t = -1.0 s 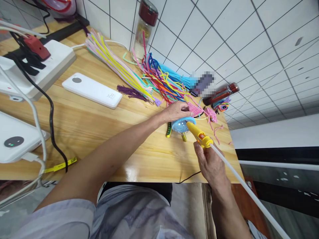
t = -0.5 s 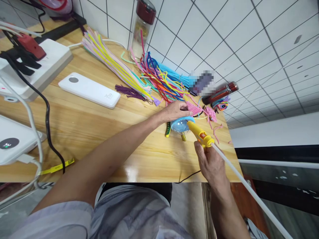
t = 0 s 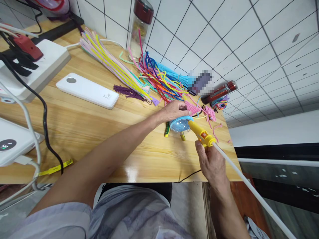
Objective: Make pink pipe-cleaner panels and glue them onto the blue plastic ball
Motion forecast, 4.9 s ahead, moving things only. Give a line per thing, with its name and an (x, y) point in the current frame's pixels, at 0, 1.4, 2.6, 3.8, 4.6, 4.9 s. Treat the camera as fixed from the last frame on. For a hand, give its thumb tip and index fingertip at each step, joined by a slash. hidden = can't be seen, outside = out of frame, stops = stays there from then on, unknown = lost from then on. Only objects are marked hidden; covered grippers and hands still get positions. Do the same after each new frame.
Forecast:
yellow hot glue gun: (202, 135) (214, 128) (207, 131) (202, 130) (208, 134) (236, 147)
pink triangular pipe-cleaner panel: (192, 108) (191, 107) (185, 105) (180, 104) (186, 102) (190, 104)
left hand: (191, 114)/(193, 113) (191, 114)/(187, 114) (189, 112)/(179, 112) (183, 107)/(173, 109) (191, 107)/(184, 106) (193, 112)/(189, 109)
right hand: (197, 141)/(197, 139) (215, 130)/(208, 130) (181, 131)/(187, 115) (197, 132)/(197, 135) (210, 140)/(210, 137) (227, 156)/(224, 146)

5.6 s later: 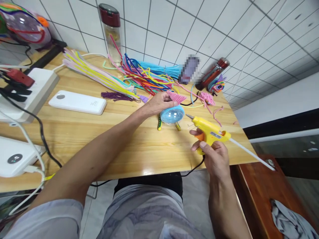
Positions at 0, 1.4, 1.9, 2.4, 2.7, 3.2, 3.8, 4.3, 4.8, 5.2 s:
yellow hot glue gun: (208, 131) (199, 124) (182, 126) (179, 126) stops
right hand: (199, 140)/(197, 140) (192, 134)/(191, 132) (180, 134)/(179, 131) (178, 134)/(177, 128) stops

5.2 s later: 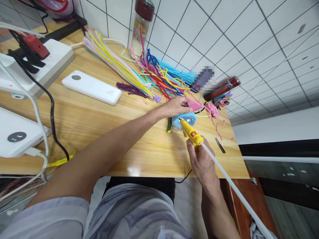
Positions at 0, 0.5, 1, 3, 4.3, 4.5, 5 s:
yellow hot glue gun: (192, 133) (191, 133) (192, 134) (205, 132) (207, 132) (206, 132) (227, 129)
right hand: (189, 141)/(189, 136) (189, 142)/(188, 136) (189, 141)/(189, 136) (199, 140)/(198, 139) (201, 140)/(202, 146) (201, 140)/(203, 146) (223, 133)/(216, 132)

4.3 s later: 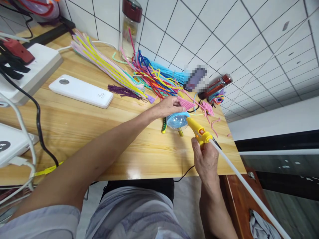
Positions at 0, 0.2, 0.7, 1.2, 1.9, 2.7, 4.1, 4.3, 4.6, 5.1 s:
yellow hot glue gun: (199, 131) (199, 131) (219, 127) (211, 127) (207, 123) (208, 123) (199, 127) (206, 128) stops
pink triangular pipe-cleaner panel: (186, 104) (186, 104) (185, 103) (185, 104) (186, 104) (186, 104) (186, 104) (186, 103) (188, 98) (179, 107)
left hand: (185, 112)/(186, 108) (185, 112)/(186, 108) (186, 112)/(186, 107) (185, 111)/(186, 107) (186, 112)/(187, 106) (187, 112)/(188, 107) (185, 111)/(183, 109) (188, 110)/(184, 109) (188, 104)/(181, 106) (180, 112)/(173, 113)
right hand: (194, 138)/(196, 144) (195, 138)/(197, 144) (215, 131)/(209, 130) (207, 134)/(202, 135) (204, 130)/(204, 135) (204, 129)/(211, 140) (197, 132)/(200, 130) (179, 131)/(191, 114) (175, 129)/(186, 111) (174, 127)/(185, 110)

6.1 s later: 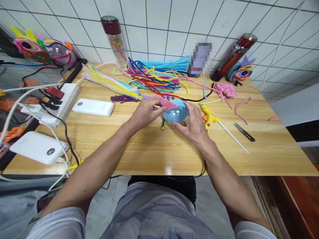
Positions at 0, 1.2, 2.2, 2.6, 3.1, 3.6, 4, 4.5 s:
right hand: (172, 121)/(180, 100) (179, 104)/(177, 106) stops

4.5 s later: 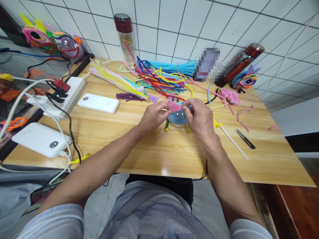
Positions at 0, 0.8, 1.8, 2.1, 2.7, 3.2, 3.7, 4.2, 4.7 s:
left hand: (169, 111)/(168, 113) (170, 112)/(169, 113) (171, 112)/(169, 114) (171, 112)/(169, 114) (171, 112)/(169, 113) (171, 112)/(169, 113) (170, 114)/(170, 113) (171, 115)/(171, 109) (160, 110)/(164, 109)
right hand: (184, 106)/(182, 109) (184, 107)/(182, 109) (184, 106)/(182, 108) (184, 106)/(182, 108) (184, 106)/(181, 109) (183, 106)/(181, 109) (183, 107)/(180, 107) (181, 112)/(185, 101) (175, 122)/(183, 100)

